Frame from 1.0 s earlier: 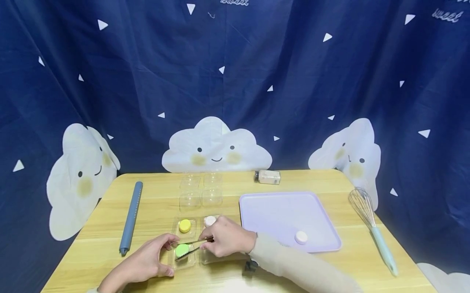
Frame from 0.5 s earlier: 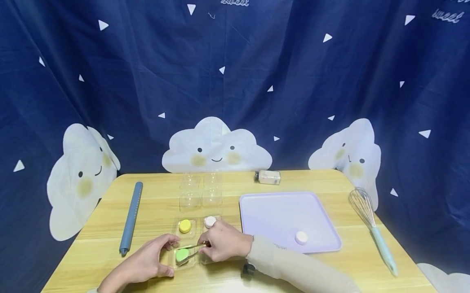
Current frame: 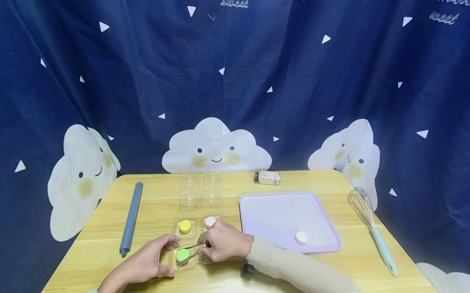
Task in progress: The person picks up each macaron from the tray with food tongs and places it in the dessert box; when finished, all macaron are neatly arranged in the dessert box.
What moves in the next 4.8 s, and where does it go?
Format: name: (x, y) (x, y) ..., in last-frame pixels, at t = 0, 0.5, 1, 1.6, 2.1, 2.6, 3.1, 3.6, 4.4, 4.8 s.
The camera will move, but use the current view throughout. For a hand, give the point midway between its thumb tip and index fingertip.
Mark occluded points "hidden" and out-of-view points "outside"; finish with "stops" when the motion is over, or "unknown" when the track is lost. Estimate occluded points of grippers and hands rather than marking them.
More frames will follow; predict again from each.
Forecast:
metal food tongs: (195, 249) (196, 248) (197, 246) (202, 240) (214, 228) (231, 215) (258, 207) (285, 207) (311, 227) (317, 232)
left hand: (177, 258) (177, 258) (177, 258) (178, 258) (176, 254) (177, 231) (203, 236) (209, 248) (207, 252) (207, 252)
right hand: (198, 251) (199, 250) (200, 247) (205, 240) (216, 229) (232, 218) (257, 209) (286, 210) (313, 230) (319, 236)

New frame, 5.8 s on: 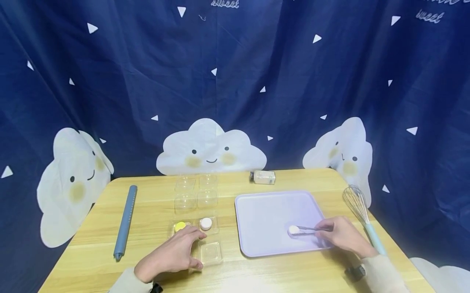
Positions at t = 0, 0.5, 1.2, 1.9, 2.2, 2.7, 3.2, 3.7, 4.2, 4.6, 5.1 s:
metal food tongs: (314, 230) (310, 228) (305, 205) (288, 188) (276, 186) (244, 203) (232, 227) (227, 239) (223, 245) stops
pale pink macaron: (294, 231) (291, 228) (285, 198) (269, 180) (254, 179) (222, 202) (211, 232) (211, 246) (209, 253) stops
right hand: (315, 234) (313, 232) (307, 208) (290, 190) (276, 188) (246, 204) (234, 229) (231, 239) (228, 245) stops

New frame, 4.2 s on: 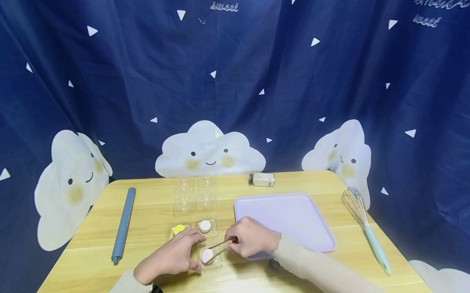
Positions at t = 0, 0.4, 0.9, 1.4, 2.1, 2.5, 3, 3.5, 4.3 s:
metal food tongs: (221, 247) (220, 247) (220, 247) (224, 242) (239, 205) (256, 189) (281, 180) (305, 179) (329, 189)
right hand: (227, 248) (225, 248) (224, 247) (228, 242) (240, 208) (259, 193) (283, 184) (307, 181) (332, 190)

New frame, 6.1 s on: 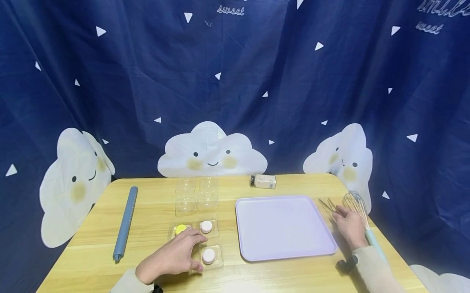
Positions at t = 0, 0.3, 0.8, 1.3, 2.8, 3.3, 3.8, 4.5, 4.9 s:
left hand: (204, 258) (204, 257) (204, 257) (204, 257) (161, 174) (166, 161) (176, 168) (178, 179) (181, 186)
right hand: (337, 211) (336, 210) (338, 210) (337, 205) (271, 158) (219, 151) (193, 165) (186, 178) (186, 180)

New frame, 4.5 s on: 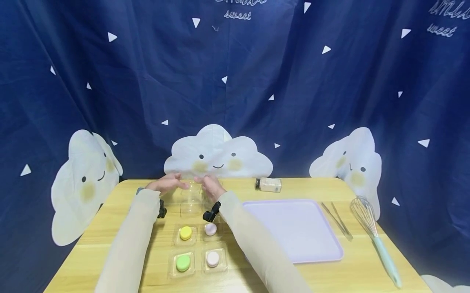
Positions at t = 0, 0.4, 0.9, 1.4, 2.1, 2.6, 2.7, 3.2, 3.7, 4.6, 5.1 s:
clear plastic dessert box lid: (192, 190) (192, 191) (191, 190) (191, 186) (199, 173) (205, 180) (205, 180) (204, 179) (203, 184) (189, 212) (187, 227)
left hand: (183, 181) (186, 188) (187, 189) (186, 183) (191, 169) (199, 179) (200, 180) (199, 174) (196, 180) (183, 213) (178, 227)
right hand: (192, 179) (191, 182) (193, 180) (190, 179) (206, 162) (205, 178) (205, 179) (207, 180) (200, 184) (187, 212) (184, 227)

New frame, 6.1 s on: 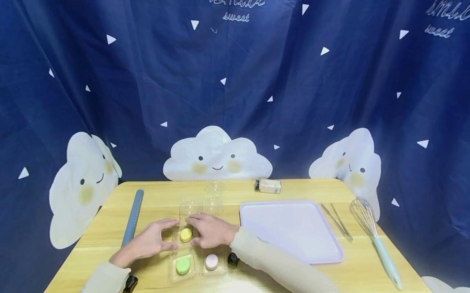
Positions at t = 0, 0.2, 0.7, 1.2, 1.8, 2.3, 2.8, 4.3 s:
left hand: (178, 234) (178, 234) (178, 234) (177, 234) (177, 234) (176, 230) (173, 207) (212, 184)
right hand: (185, 233) (187, 233) (188, 235) (187, 233) (188, 233) (188, 231) (182, 212) (225, 179)

